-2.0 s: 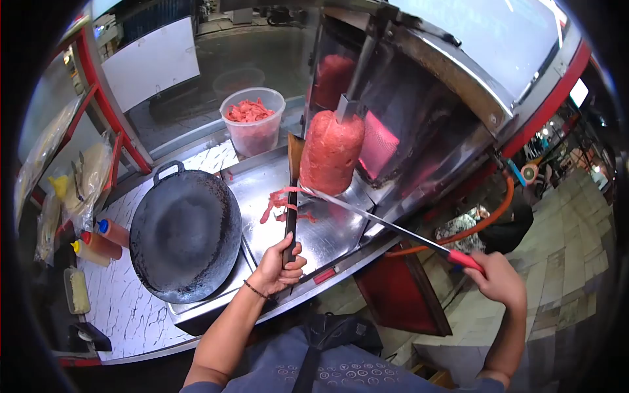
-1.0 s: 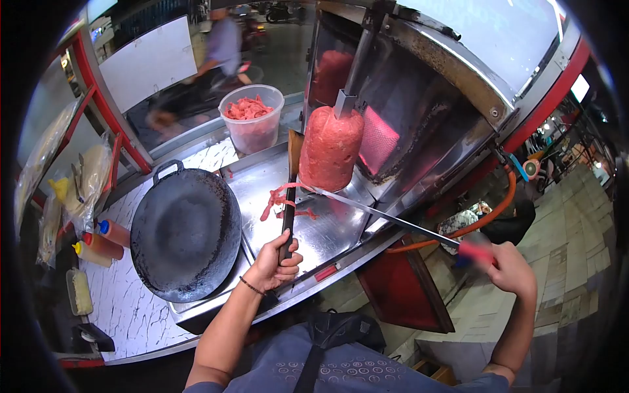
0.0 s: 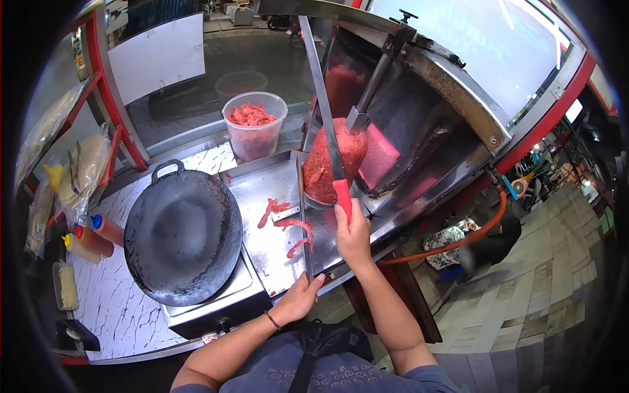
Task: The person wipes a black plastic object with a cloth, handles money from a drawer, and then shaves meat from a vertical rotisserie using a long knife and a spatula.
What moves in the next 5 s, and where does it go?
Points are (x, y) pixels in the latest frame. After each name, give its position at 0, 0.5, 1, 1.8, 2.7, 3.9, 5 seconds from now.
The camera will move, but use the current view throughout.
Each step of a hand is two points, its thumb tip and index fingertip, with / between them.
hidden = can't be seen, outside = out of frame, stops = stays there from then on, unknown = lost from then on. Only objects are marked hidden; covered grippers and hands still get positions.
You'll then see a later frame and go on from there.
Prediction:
long knife with red handle: (329, 133) (321, 180) (312, 180) (354, 249) (323, 207) (383, 246) (342, 168)
wooden spatula with dark handle: (304, 221) (303, 207) (303, 204) (298, 201) (303, 200) (298, 208) (298, 216)
left hand: (319, 272)/(314, 286) (318, 258)/(312, 271) (319, 243)/(314, 262) (299, 226)/(304, 245) (308, 229)/(312, 251) (295, 234)/(299, 254) (308, 262)/(305, 279)
right hand: (340, 212)/(340, 212) (336, 247)/(340, 244) (340, 251)/(343, 247) (391, 304)/(395, 300) (358, 264)/(362, 260) (442, 289)/(449, 287) (367, 252)/(367, 249)

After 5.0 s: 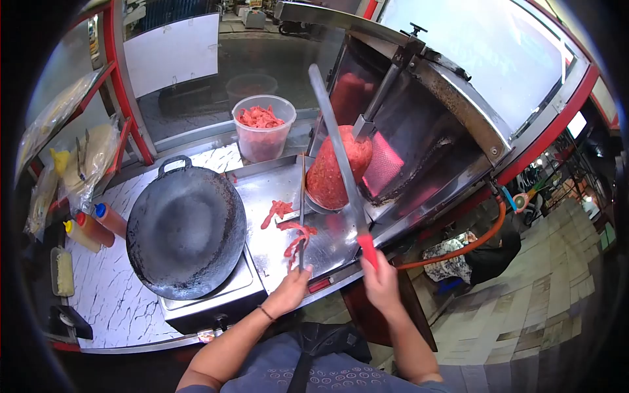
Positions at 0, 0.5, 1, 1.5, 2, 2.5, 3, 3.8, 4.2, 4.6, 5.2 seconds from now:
long knife with red handle: (347, 174) (329, 156) (319, 175) (318, 193) (355, 251) (337, 130) (325, 171) (315, 193) (367, 250) (378, 253) (392, 254)
wooden spatula with dark handle: (302, 218) (308, 217) (307, 209) (308, 205) (303, 202) (307, 219) (308, 210) (308, 203) (304, 205) (301, 206) (299, 209)
left hand: (309, 264)/(305, 281) (321, 265)/(315, 279) (322, 252)/(317, 269) (322, 241)/(317, 259) (302, 230)/(306, 250) (320, 268)/(317, 280) (323, 259)/(318, 275) (316, 233)/(316, 254) (299, 227)/(303, 248) (299, 233)/(301, 253) (296, 241)/(297, 263)
right hand: (368, 256)/(368, 254) (337, 235)/(338, 233) (336, 244)/(340, 243) (340, 259)/(344, 255) (388, 304)/(390, 300) (336, 215)/(338, 214) (335, 245)/(339, 243) (344, 258)/(350, 256) (415, 302)/(421, 297) (429, 300)/(435, 297) (447, 298)/(452, 296)

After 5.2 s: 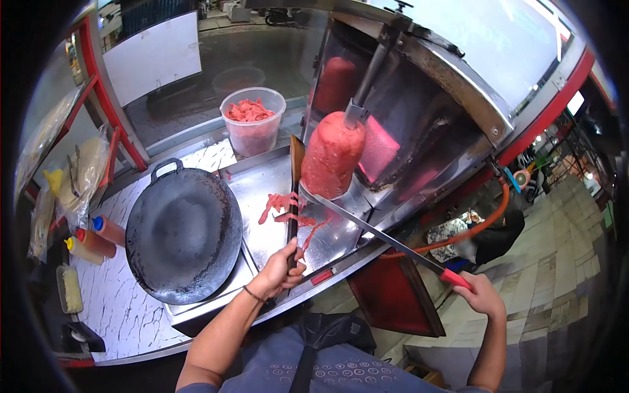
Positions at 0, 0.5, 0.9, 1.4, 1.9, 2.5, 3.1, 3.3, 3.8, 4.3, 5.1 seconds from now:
long knife with red handle: (393, 242) (325, 117) (316, 143) (323, 202) (339, 231) (380, 234) (324, 153) (318, 154) (319, 189) (346, 239) (324, 158)
wooden spatula with dark handle: (294, 202) (305, 220) (305, 211) (305, 201) (302, 196) (296, 201) (305, 211) (305, 208) (305, 199) (300, 197) (306, 213)
left hand: (294, 235)/(297, 257) (328, 272)/(321, 283) (325, 260)/(321, 272) (325, 244)/(322, 259) (309, 224)/(316, 245) (298, 235)/(304, 255) (325, 260)/(322, 275) (326, 254)/(322, 273) (324, 242)/(323, 267) (303, 222)/(312, 244) (329, 260)/(329, 271)
right hand: (452, 285)/(457, 282) (336, 207)/(338, 203) (332, 225)/(335, 219) (344, 259)/(347, 255) (371, 287)/(377, 284) (434, 289)/(440, 285) (335, 231)/(338, 226) (336, 236)/(340, 231) (344, 255)/(348, 250) (382, 296)/(385, 290) (336, 234)/(339, 232)

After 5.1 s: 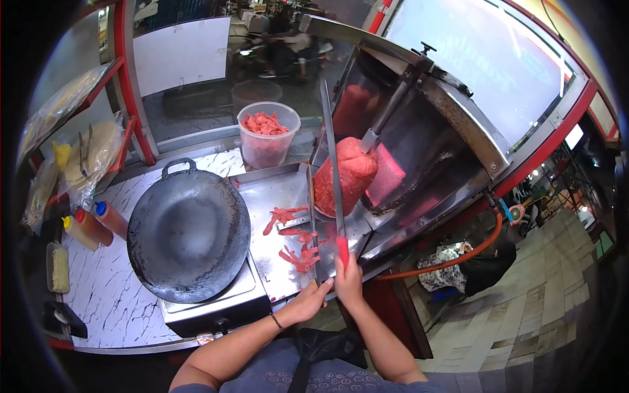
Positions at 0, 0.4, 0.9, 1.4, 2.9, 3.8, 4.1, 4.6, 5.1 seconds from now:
long knife with red handle: (335, 179) (334, 221) (322, 201) (336, 242) (348, 199) (332, 186) (332, 216) (323, 207) (366, 257)
wooden spatula with dark handle: (313, 228) (313, 223) (314, 221) (311, 214) (303, 227) (311, 224) (311, 221) (312, 215) (304, 217)
left hand: (331, 274)/(329, 286) (331, 266)/(331, 282) (330, 258)/(323, 281) (314, 240)/(321, 261) (306, 273)/(307, 294) (328, 270)/(323, 286) (328, 263)/(324, 281) (324, 247)/(318, 268) (304, 248)/(307, 269)
right hand: (339, 251)/(341, 249) (341, 277)/(345, 275) (343, 274)/(347, 272) (359, 297)/(362, 292) (377, 281)/(377, 278) (337, 264)/(340, 257) (340, 278)/(343, 271) (344, 275)/(348, 272) (400, 315)/(404, 313)

